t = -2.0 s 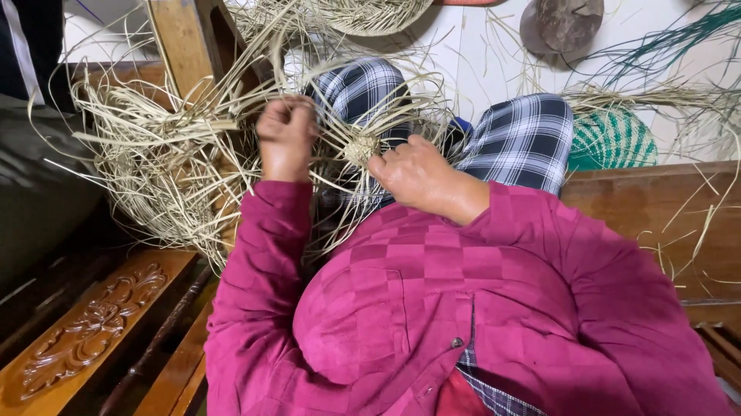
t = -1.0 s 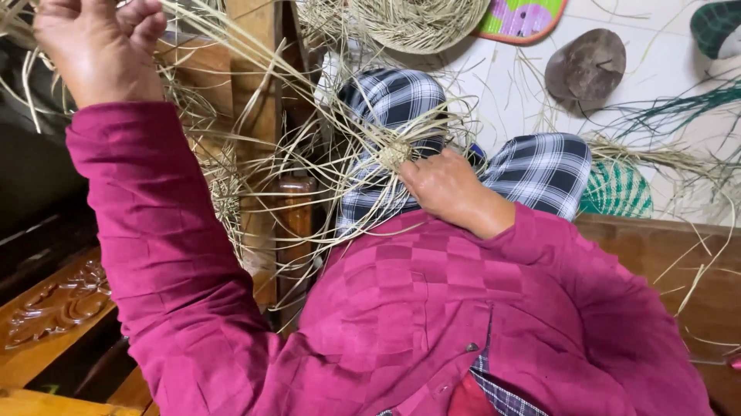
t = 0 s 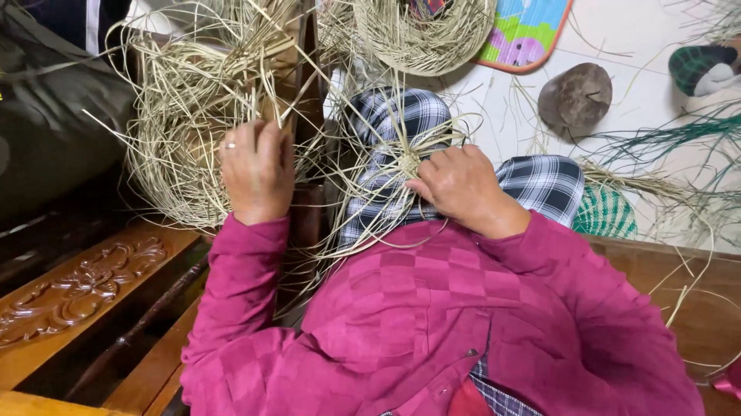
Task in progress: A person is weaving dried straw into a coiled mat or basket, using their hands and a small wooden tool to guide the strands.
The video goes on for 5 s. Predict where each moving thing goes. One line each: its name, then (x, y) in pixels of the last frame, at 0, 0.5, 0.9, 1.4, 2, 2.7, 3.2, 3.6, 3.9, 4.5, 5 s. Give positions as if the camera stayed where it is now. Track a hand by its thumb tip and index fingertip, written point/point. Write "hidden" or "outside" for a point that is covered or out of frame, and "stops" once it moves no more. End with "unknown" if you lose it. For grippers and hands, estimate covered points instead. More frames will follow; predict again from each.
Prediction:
bundle of long dried straw: (249, 64) (256, 57) (244, 82) stops
single straw strand: hidden (297, 110) (301, 153) (308, 154) (310, 167) (311, 168) (310, 165) (311, 164) (314, 164) stops
left hand: (284, 135)/(280, 127) (277, 134)/(274, 133) (287, 169)/(283, 166) (288, 179)/(281, 180) (299, 176)/(297, 174) (301, 180)/(296, 179) (299, 173)/(296, 182) (302, 176)/(297, 181) (305, 178)/(302, 184) (302, 181)/(304, 180) (308, 177)/(306, 179)
right hand: (407, 184)/(431, 176) (401, 181)/(417, 178) (331, 171)/(316, 148) (320, 147)/(314, 137) (316, 170)/(310, 163) (313, 173)/(311, 171) (318, 162)/(312, 160) (316, 164)/(308, 162) (321, 166)/(313, 161) (321, 167)/(317, 167) (319, 171)/(313, 162)

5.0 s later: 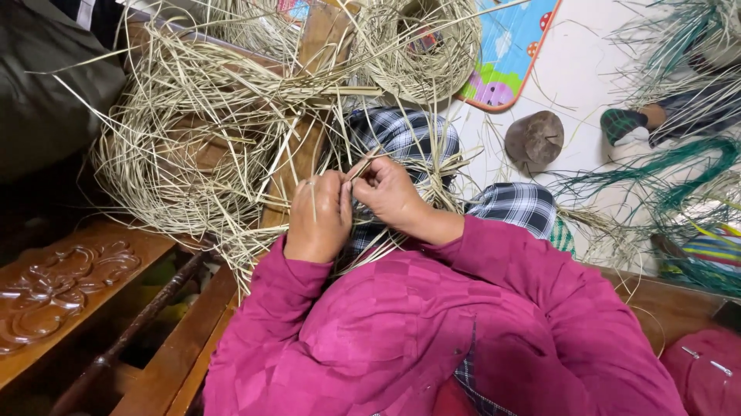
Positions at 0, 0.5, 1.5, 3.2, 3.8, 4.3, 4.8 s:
flat wooden tool: hidden hidden hidden (582, 343) (582, 343) (582, 343) (542, 323)
single straw strand: (353, 173) (353, 170) (340, 187) (512, 124) (547, 231) (540, 226) (526, 210)
left hand: (346, 185)/(342, 187) (343, 181)/(337, 189) (316, 172)/(312, 178) (444, 192)/(428, 176) (530, 227)/(527, 224) (522, 227)/(525, 224) (514, 214)/(511, 217)
right hand: (350, 181)/(345, 172) (343, 178)/(345, 172) (350, 214)/(356, 216) outside/(731, 287) (571, 235)/(559, 231) (562, 235)/(555, 232) (544, 321)/(549, 324)

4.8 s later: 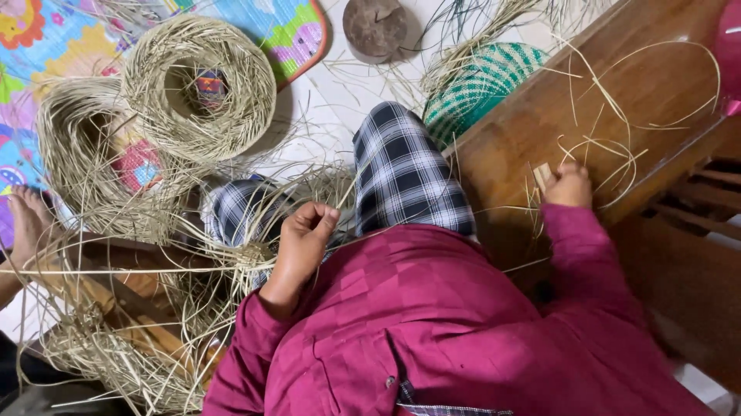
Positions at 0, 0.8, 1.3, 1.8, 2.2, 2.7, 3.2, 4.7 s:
flat wooden tool: (545, 179) (616, 145) (372, 177) (344, 170) (380, 78) (355, 166) (313, 182) (474, 53)
single straw strand: (345, 195) (341, 205) (356, 178) (340, 181) (365, 176) (337, 181) (311, 188) (174, 284)
left hand: (338, 212)/(339, 217) (334, 212)/(334, 215) (345, 193)/(345, 196) (347, 193)/(343, 195) (353, 211)/(350, 219) (341, 199)/(335, 201) (332, 201)/(330, 205) (55, 375)/(77, 381)
right hand: (548, 173)/(557, 169) (593, 138)/(605, 137) (363, 172)/(366, 179) (334, 176)/(344, 181) (378, 84)/(391, 101) (342, 150)/(355, 165) (306, 184)/(323, 186) (460, 55)/(465, 75)

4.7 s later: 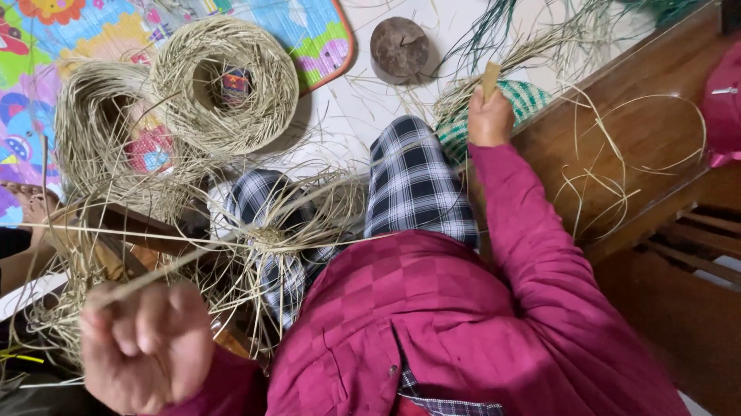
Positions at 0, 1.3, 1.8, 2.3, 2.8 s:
flat wooden tool: (490, 83) (516, 66) (537, 68) (365, 151) (423, 129)
single straw strand: (191, 258) (385, 196) (312, 177) (350, 168) (348, 186)
left hand: (84, 318)/(107, 325) (327, 247)/(327, 255) (308, 187)/(309, 185) (360, 184)/(353, 195) (338, 184)/(342, 188)
right hand: (475, 85)/(477, 103) (505, 71)/(499, 86) (532, 57)/(521, 63) (351, 152)/(359, 160) (404, 117)/(401, 125)

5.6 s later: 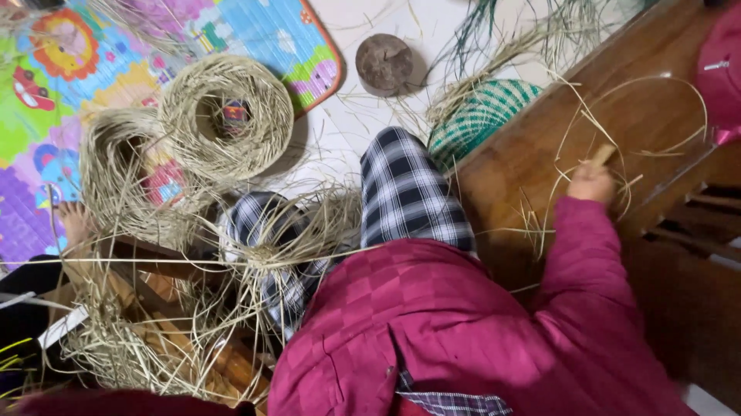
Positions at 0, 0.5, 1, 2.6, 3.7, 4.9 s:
flat wooden tool: (601, 158) (546, 180) stops
single straw strand: hidden hidden (323, 210) (579, 262) (330, 184) (258, 282)
right hand: (587, 165)/(582, 168) (495, 149)/(490, 140) (330, 212)/(329, 211) (630, 48)/(615, 37) (330, 154)/(321, 159) (264, 276)/(281, 277)

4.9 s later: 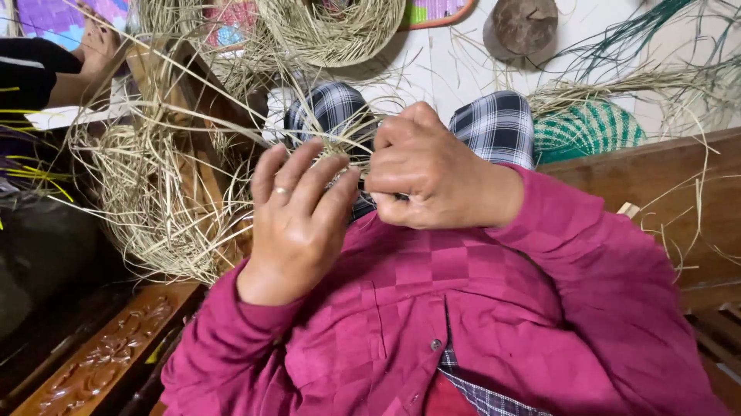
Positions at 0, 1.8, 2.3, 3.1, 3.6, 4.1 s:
small woven straw piece with loose spokes: (331, 154) (331, 154) (336, 153) (333, 161) (325, 166) (330, 172)
single straw strand: (362, 185) (277, 129) (288, 142) (287, 142) (293, 145) (293, 157)
left hand: (355, 189)/(351, 173) (315, 161)/(316, 171) (318, 163)/(318, 172) (328, 172)/(325, 181) (329, 174)/(330, 181) (335, 176)/(335, 180)
right hand: (373, 182)/(390, 193) outside (347, 181)/(362, 174) (342, 188)/(352, 176) (347, 179)/(331, 161) (348, 168)/(333, 166)

